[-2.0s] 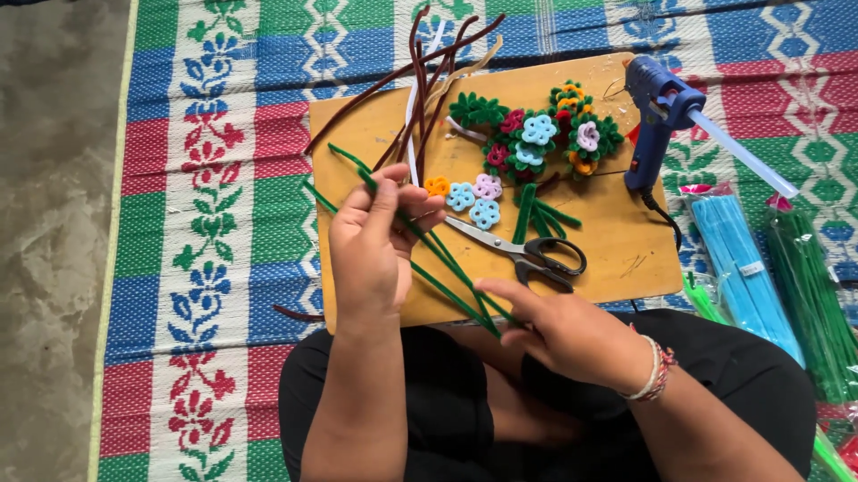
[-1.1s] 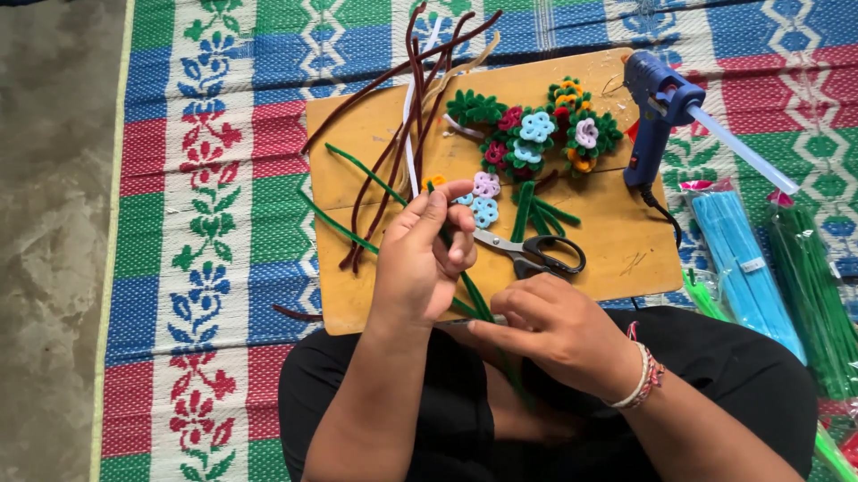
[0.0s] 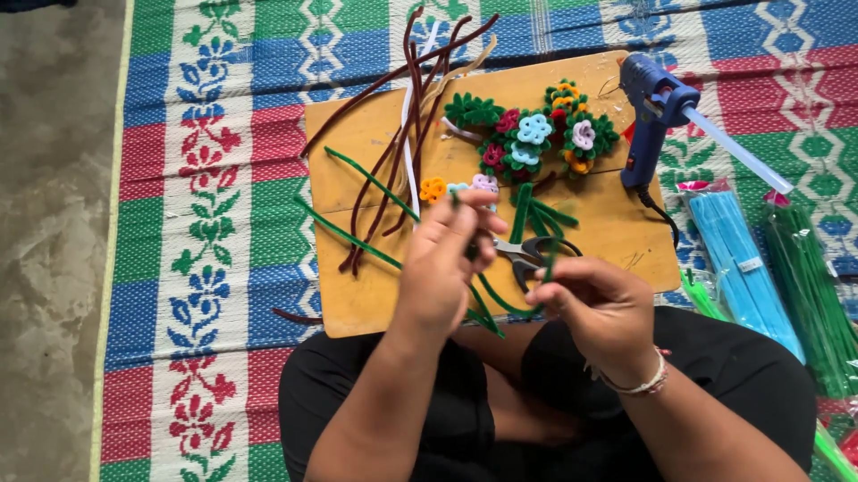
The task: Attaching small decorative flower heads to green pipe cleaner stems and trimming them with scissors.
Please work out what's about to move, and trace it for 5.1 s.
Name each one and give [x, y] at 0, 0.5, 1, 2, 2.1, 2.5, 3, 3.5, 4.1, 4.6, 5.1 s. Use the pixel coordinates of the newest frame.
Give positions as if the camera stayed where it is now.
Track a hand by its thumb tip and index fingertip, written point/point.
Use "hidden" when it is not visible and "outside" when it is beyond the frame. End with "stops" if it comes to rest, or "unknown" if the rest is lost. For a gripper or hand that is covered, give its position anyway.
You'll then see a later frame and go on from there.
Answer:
green pipe cleaner: [515, 312] [511, 265] [510, 269] [492, 269] [496, 271] [485, 275] [488, 278] [541, 270] [439, 198] [441, 194] [475, 205]
left hand: [465, 205]/[488, 196] [490, 218]/[527, 206] [485, 214]/[516, 237] [425, 204]/[460, 218] [423, 205]/[455, 221] [408, 204]/[438, 222] [417, 207]/[445, 228] [538, 285]/[535, 246] [441, 205]/[454, 212] [446, 196]/[460, 200] [476, 211]/[484, 201]
right hand: [539, 289]/[540, 271] [516, 282]/[516, 278] [517, 286]/[520, 281] [526, 294]/[520, 316] [534, 285]/[517, 317] [528, 301]/[524, 297] [521, 308]/[519, 297] [566, 284]/[557, 269] [531, 283]/[542, 262] [546, 307]/[524, 299] [575, 296]/[521, 296]

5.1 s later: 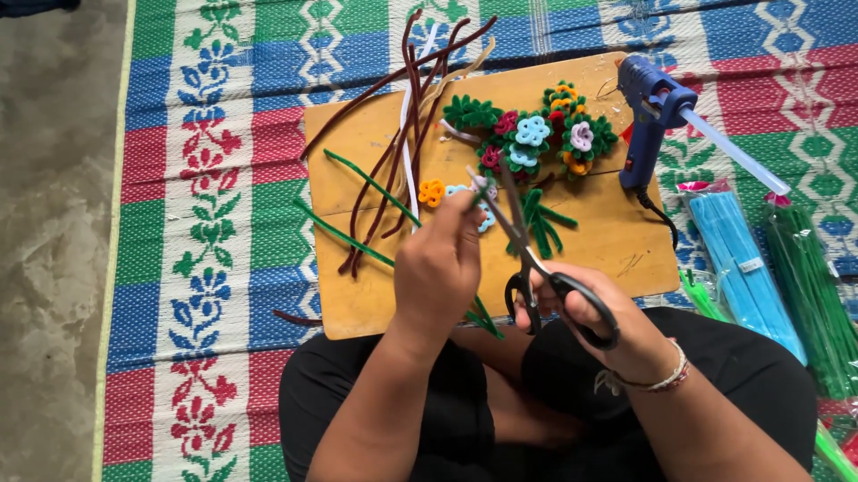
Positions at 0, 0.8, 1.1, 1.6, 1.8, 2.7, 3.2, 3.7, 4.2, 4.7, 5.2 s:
black-handled scissors: [527, 256] [561, 247] [565, 246] [515, 258] stops
green pipe cleaner: [473, 205] [519, 224] [492, 206] [452, 236] [473, 243] [505, 271] [519, 293] [534, 262] [539, 261] [534, 259] [531, 261]
short green pipe cleaner piece: hidden hidden hidden hidden hidden [539, 256] [545, 234] stops
left hand: [474, 210]/[483, 201] [496, 226]/[521, 216] [492, 219]/[486, 216] [433, 199]/[433, 209] [457, 207]/[456, 218] [485, 220]/[482, 228] [524, 241]/[518, 234] [520, 236]/[528, 225] [526, 246]/[540, 235] [524, 236]/[538, 227] [527, 238]/[540, 231]
right hand: [574, 295]/[521, 296] [612, 293]/[543, 299] [549, 280]/[562, 251] [525, 290]/[544, 258] [519, 289]/[539, 258] [554, 253]/[540, 240] [526, 310]/[517, 306] [543, 283]/[540, 298] [542, 272]/[544, 297] [535, 274]/[542, 283] [544, 280]/[551, 273]

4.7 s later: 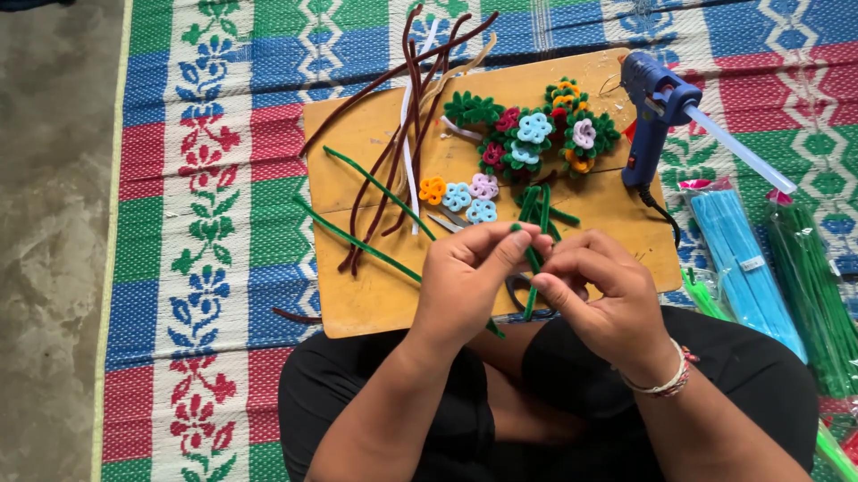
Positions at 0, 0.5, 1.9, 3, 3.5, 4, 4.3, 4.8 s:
black-handled scissors: [513, 256] [513, 256] [513, 256] [528, 250] [529, 264] [530, 266] [532, 266] [540, 250]
green pipe cleaner: [532, 257] [530, 258] [470, 212] [422, 187] [464, 202] [463, 208] [468, 205] [515, 230]
short green pipe cleaner piece: [544, 228] [544, 228] [572, 226] [544, 211] stops
left hand: [523, 233]/[537, 225] [525, 236]/[539, 229] [469, 221]/[476, 220] [420, 194]/[435, 195] [468, 207]/[475, 202] [461, 207]/[472, 205] [471, 209]/[479, 206] [507, 228]/[515, 239]
right hand: [534, 272]/[541, 281] [543, 278]/[549, 271] [583, 229]/[563, 226] [546, 283]/[531, 260] [539, 301]/[534, 300] [552, 310]/[538, 307] [559, 308]/[538, 312] [581, 291]/[528, 305]

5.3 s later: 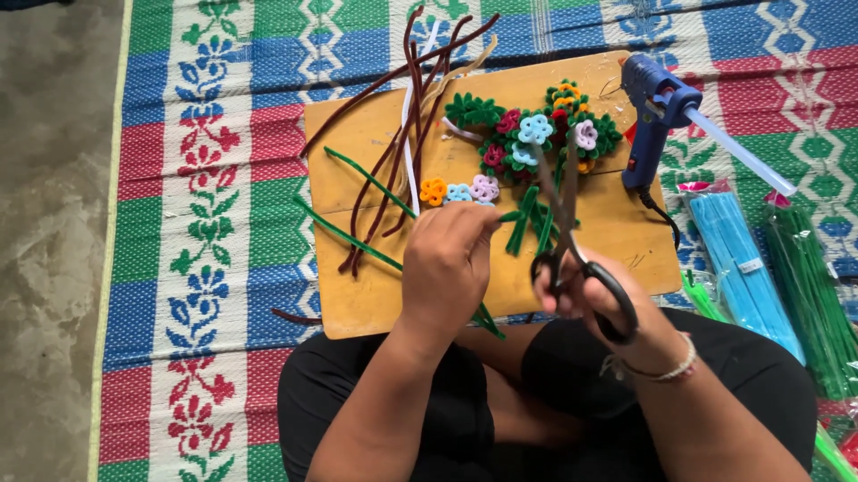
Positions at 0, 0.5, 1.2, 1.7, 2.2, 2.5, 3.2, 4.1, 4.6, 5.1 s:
black-handled scissors: [564, 238] [576, 209] [569, 204] stops
green pipe cleaner: [505, 218] [468, 221] stops
short green pipe cleaner piece: [548, 221] [548, 221] [500, 196] [578, 248] [540, 274] [533, 281] [542, 280] [534, 268] [533, 248] [505, 225]
left hand: [500, 214]/[508, 216] [559, 257]/[528, 255] [467, 242]/[457, 261] [486, 253]/[478, 268] [501, 230]/[481, 200] [524, 235]/[536, 221] [553, 246]/[569, 239] [521, 235]/[531, 251] [511, 233]/[524, 240] [512, 251]/[535, 254]
right hand: [587, 283]/[543, 282] [579, 248]/[582, 237] [570, 245]/[598, 226] [636, 257]/[621, 237] [558, 256]/[556, 268] [549, 259]/[552, 271] [542, 263]/[542, 291] [545, 284]/[548, 279] [554, 263]/[565, 245] [559, 243]/[575, 233]

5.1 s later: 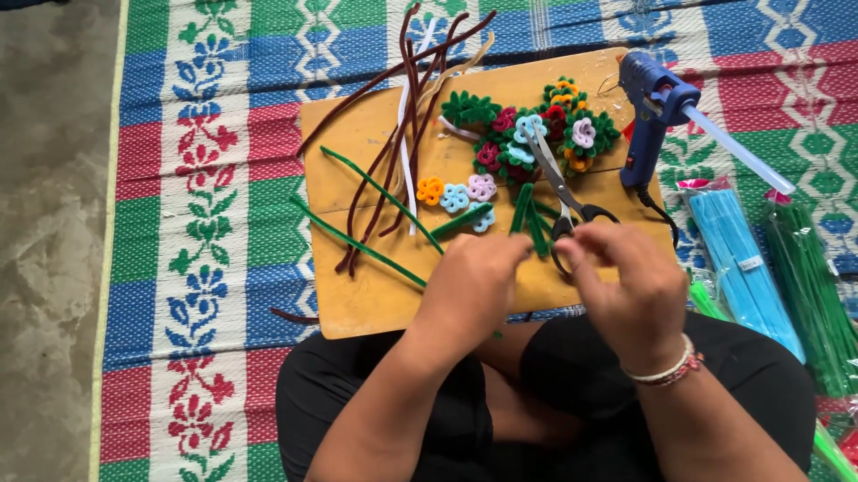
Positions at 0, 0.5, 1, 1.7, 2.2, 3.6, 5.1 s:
black-handled scissors: [566, 197] [578, 198] [526, 268] [538, 240] [558, 247] [567, 198] [567, 198]
green pipe cleaner: [428, 236] [428, 236] [428, 236] [428, 236] [428, 236] [532, 269] [514, 264]
short green pipe cleaner piece: [504, 223] [473, 199] [454, 189] [517, 218] [503, 205] [494, 214] [494, 214]
left hand: [511, 248]/[534, 252] [467, 205]/[484, 205] [458, 199]/[474, 195] [508, 222]/[520, 221] [502, 212]/[503, 183] [527, 247]/[531, 260] [484, 223]/[523, 214]
right hand: [557, 241]/[574, 230] [583, 239]/[602, 221] [547, 317]/[530, 309] [580, 274]/[528, 290] [538, 285]/[546, 257] [533, 295]/[524, 291] [521, 293]/[523, 300]

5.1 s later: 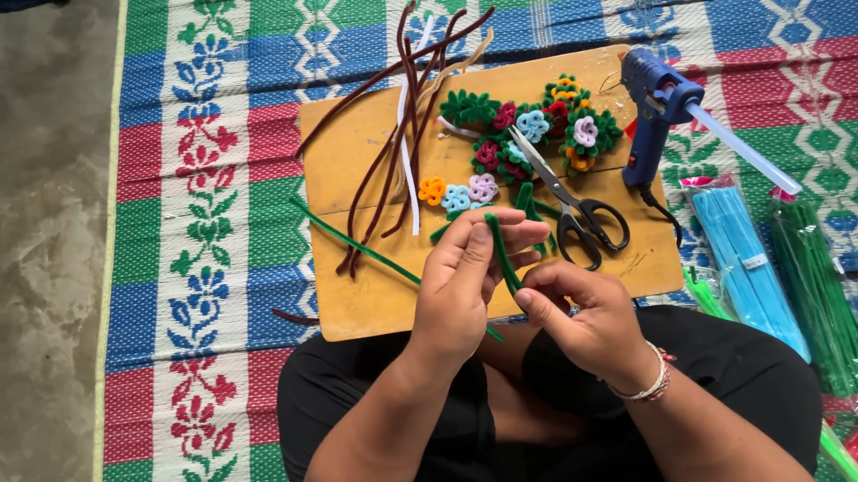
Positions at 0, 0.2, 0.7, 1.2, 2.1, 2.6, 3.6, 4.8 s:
black-handled scissors: [567, 199] [567, 199] [567, 199] [567, 199] [567, 199] [567, 199] [536, 274] [583, 239]
green pipe cleaner: [508, 270] [507, 270] [502, 266] [498, 273] [497, 276] [529, 252] [459, 193] [508, 220]
left hand: [481, 225]/[520, 215] [490, 227]/[520, 215] [467, 222]/[495, 231] [438, 210]/[458, 225] [434, 225]/[458, 239] [537, 249]/[535, 191] [449, 205]/[460, 204] [499, 224]/[510, 216]
right hand: [519, 295]/[522, 302] [518, 293]/[521, 301] [520, 294]/[524, 302] [519, 299]/[521, 269] [519, 287]/[503, 281] [567, 258]/[561, 243] [536, 310]/[527, 288] [567, 286]/[551, 262]

